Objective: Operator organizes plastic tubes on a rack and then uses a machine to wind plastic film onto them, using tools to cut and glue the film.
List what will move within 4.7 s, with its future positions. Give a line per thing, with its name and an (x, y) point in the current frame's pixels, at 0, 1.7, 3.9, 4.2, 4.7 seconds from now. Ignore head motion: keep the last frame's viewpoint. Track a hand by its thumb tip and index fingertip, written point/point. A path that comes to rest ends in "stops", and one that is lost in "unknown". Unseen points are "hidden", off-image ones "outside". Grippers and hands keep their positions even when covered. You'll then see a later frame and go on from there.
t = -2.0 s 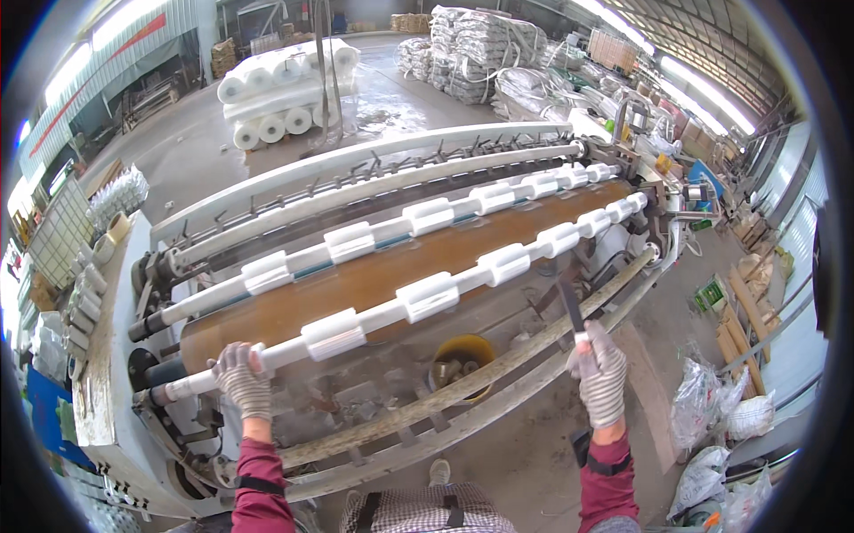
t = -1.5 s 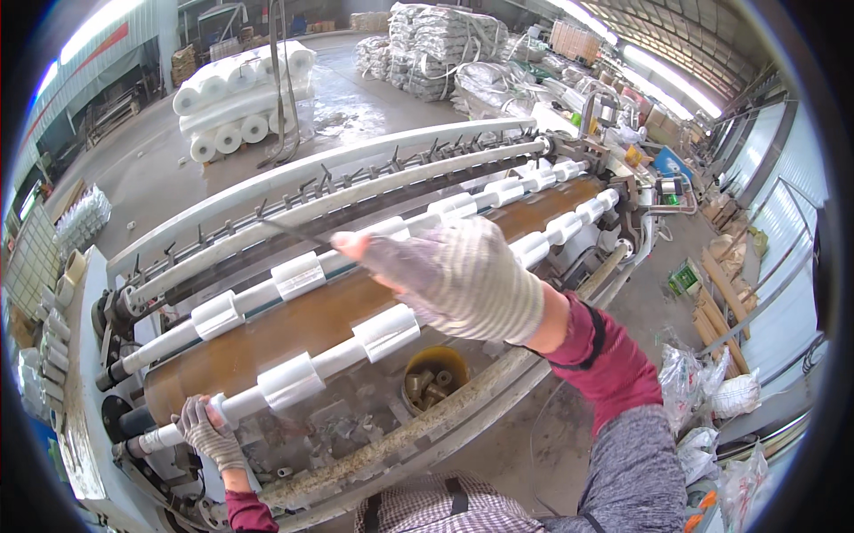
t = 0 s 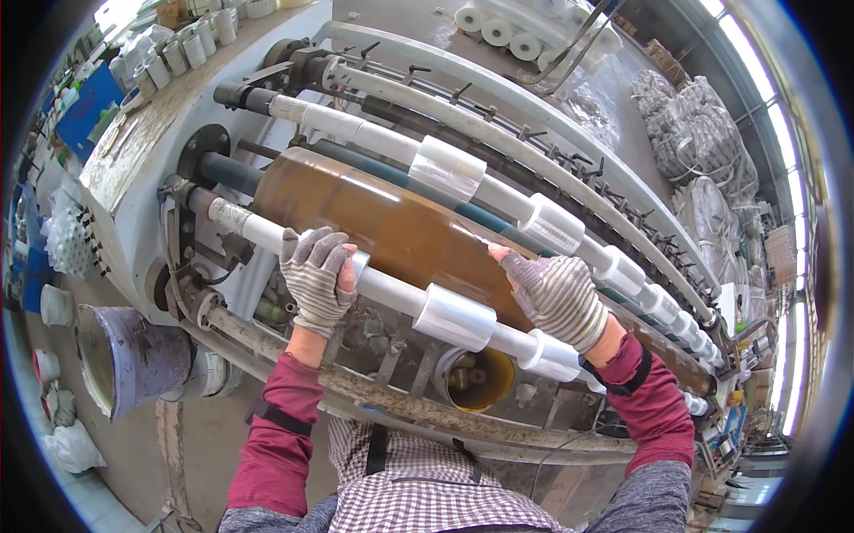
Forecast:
knife with dark blade: (483, 244) (497, 196) (684, 273) (701, 275) hidden
left hand: (348, 257)/(351, 251) (378, 222)/(402, 208) (691, 325)/(688, 317) (708, 333)/(700, 319) (702, 404)/(699, 401)
right hand: (521, 278)/(499, 242) (535, 198)/(521, 176) (713, 300)/(713, 290) (726, 313)/(727, 303) (743, 343)/(744, 332)

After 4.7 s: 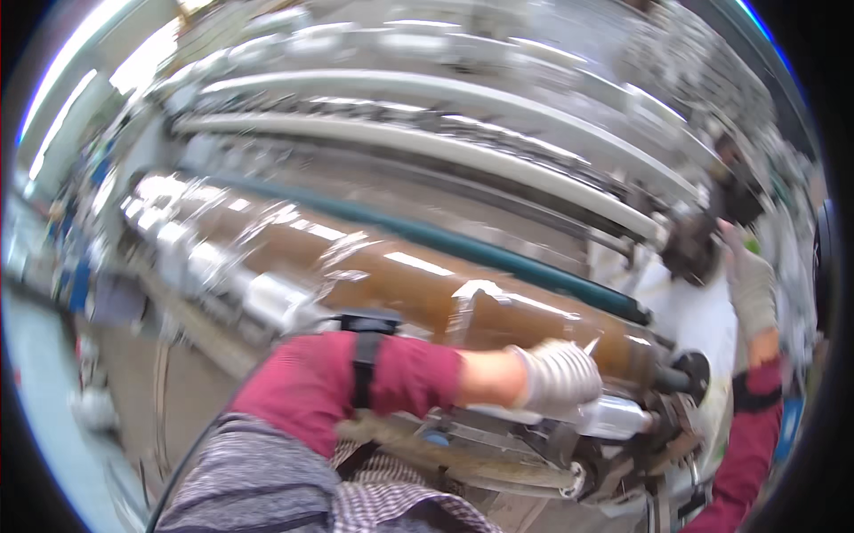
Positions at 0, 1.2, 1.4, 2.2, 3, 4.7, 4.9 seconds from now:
knife with dark blade: hidden (105, 233) (105, 212) (101, 189) stops
left hand: (577, 407)/(576, 400) (91, 301)/(94, 299) (84, 283)/(86, 282) (111, 239)/(109, 233) (95, 177)/(88, 157) (112, 165)/(107, 157) (106, 177)/(109, 159)
right hand: (733, 255)/(726, 226) (108, 241)/(110, 234) (105, 217)/(108, 212) (121, 265)/(131, 264) (111, 187)/(126, 180) (119, 225)/(127, 221) (141, 183)/(178, 185)

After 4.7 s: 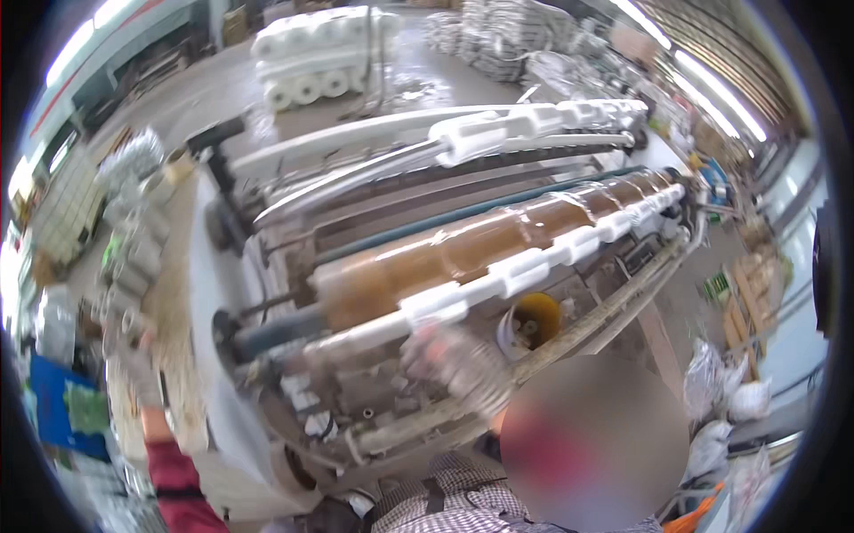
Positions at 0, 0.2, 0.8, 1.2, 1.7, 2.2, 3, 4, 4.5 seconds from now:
steel winding shaft: (514, 128) (514, 128) (514, 128) (514, 128) (514, 128) (514, 128) (556, 143) (328, 238) (328, 238)
small roll of plastic film: (467, 139) (467, 139) (364, 177) (113, 452) outside hidden hidden hidden hidden
small roll of plastic film: (536, 121) (536, 121) (485, 146) (197, 325) outside hidden hidden hidden hidden
small roll of plastic film: (576, 113) (576, 113) (576, 113) (576, 113) (576, 113) (576, 113) (576, 113) (247, 241) (183, 526)
small roll of plastic film: (600, 111) (600, 111) (600, 111) (600, 111) (600, 111) (600, 111) (600, 111) (422, 171) (183, 457)
short spacer tube: (515, 128) (515, 128) (434, 147) (133, 421) hidden hidden hidden hidden hidden
short spacer tube: (565, 117) (565, 117) (531, 122) (157, 405) (129, 520) outside hidden hidden hidden
short spacer tube: hidden hidden hidden hidden hidden hidden (603, 136) (304, 209) (211, 461)
short spacer tube: hidden hidden hidden hidden hidden hidden (639, 129) (462, 155) (208, 376)
left hand: (150, 319)/(128, 302) (246, 311)/(201, 272) (342, 212)/(345, 189) (122, 429)/(122, 400) outside (103, 423)/(96, 406) (212, 235)/(223, 243) (235, 237)/(242, 227) outside/(152, 527)
right hand: (431, 367)/(425, 354) (627, 188)/(598, 198) (521, 128)/(501, 129) (266, 240)/(248, 237) (153, 512)/(152, 498) outside (665, 140)/(654, 146) (481, 146)/(452, 155) (198, 393)/(186, 391)

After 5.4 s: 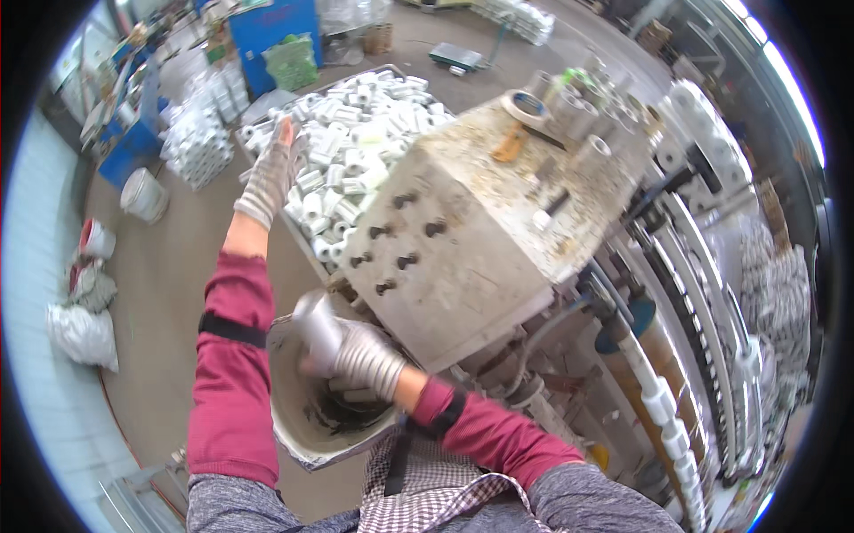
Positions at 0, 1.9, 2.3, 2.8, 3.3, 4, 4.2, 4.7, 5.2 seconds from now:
small roll of plastic film: (749, 357) (742, 361) (748, 370) (735, 322) (724, 291) (248, 399) (236, 421) (211, 343) hidden
small roll of plastic film: hidden (755, 430) (736, 369) (712, 313) (701, 298) (393, 345) (364, 373) (343, 403) hidden
small roll of plastic film: hidden (760, 446) (748, 401) (726, 352) (726, 352) hidden hidden hidden hidden
short spacer tube: hidden (747, 416) (731, 352) (735, 335) (720, 301) (321, 399) (298, 443) hidden hidden
short spacer tube: hidden (758, 439) (749, 400) (745, 369) (740, 355) hidden hidden hidden hidden
left hand: (277, 127)/(286, 127) (735, 343)/(726, 318) (746, 349)/(734, 328) (724, 298)/(715, 275) (716, 265)/(706, 248) (235, 385)/(237, 350) (228, 415)/(233, 393) (200, 329)/(216, 305) (295, 174)/(312, 153)
right hand: (308, 347)/(313, 335) (763, 445)/(762, 439) (757, 413)/(755, 404) (751, 375)/(743, 365) (743, 339)/(736, 320) (415, 371)/(413, 332) (348, 412)/(361, 356) (324, 427)/(326, 376) (387, 231)/(411, 177)

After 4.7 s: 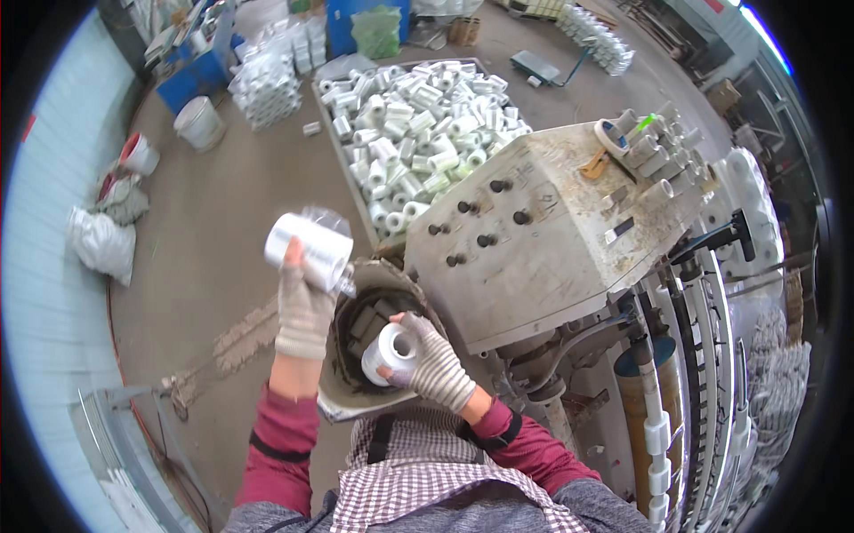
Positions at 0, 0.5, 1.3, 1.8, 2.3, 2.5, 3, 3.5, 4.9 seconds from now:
small roll of plastic film: hidden hidden (712, 357) (492, 245) hidden hidden hidden hidden hidden
short spacer tube: hidden hidden (731, 349) (442, 300) hidden hidden hidden hidden hidden
long thin metal rod: hidden hidden hidden hidden hidden hidden (91, 432) (91, 432) (67, 444)
long white tube: hidden hidden hidden hidden hidden hidden (129, 507) (129, 507) (113, 528)
left hand: (293, 236)/(309, 221) (422, 127)/(441, 115) (731, 366)/(739, 363) (445, 322)/(434, 268) (238, 450)/(228, 437) (232, 471)/(228, 464) (167, 451)/(169, 450) (196, 439)/(203, 443) (53, 430)/(62, 434)
right hand: (381, 368)/(398, 320) (520, 199)/(545, 163) (749, 394)/(744, 371) (575, 288)/(524, 258) (457, 86)/(443, 84) (298, 100)/(286, 100) (115, 319)/(122, 316) (80, 359)/(83, 359) unknown

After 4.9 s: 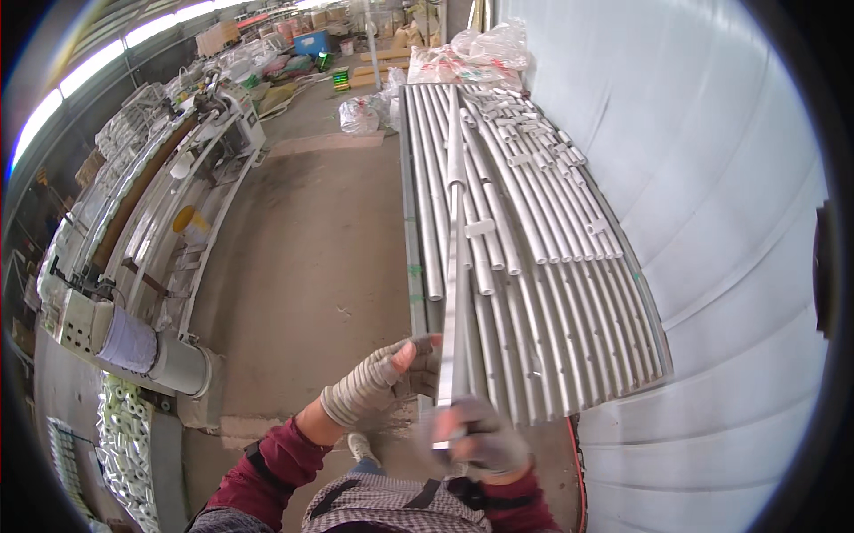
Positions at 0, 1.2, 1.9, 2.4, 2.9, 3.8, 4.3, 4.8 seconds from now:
long thin metal rod: (451, 320) (390, 198) (244, 406) (148, 501) hidden hidden hidden hidden
long white tube: (456, 157) (393, 296) (323, 304) (205, 372) (140, 441) (125, 436) (121, 434) (56, 421)
long white tube: (454, 107) (429, 149) (351, 80) (167, 126) (92, 299) (82, 304) (82, 302) (40, 325)
left hand: (409, 348)/(442, 346) (316, 327)/(318, 332) (253, 447)/(253, 446) (200, 504)/(201, 504) unknown
right hand: (460, 448)/(446, 440) (366, 208)/(369, 216) (230, 226)/(231, 240) (95, 238)/(92, 243) (65, 375)/(68, 381) (56, 380)/(59, 383) (52, 375)/(56, 379) unknown

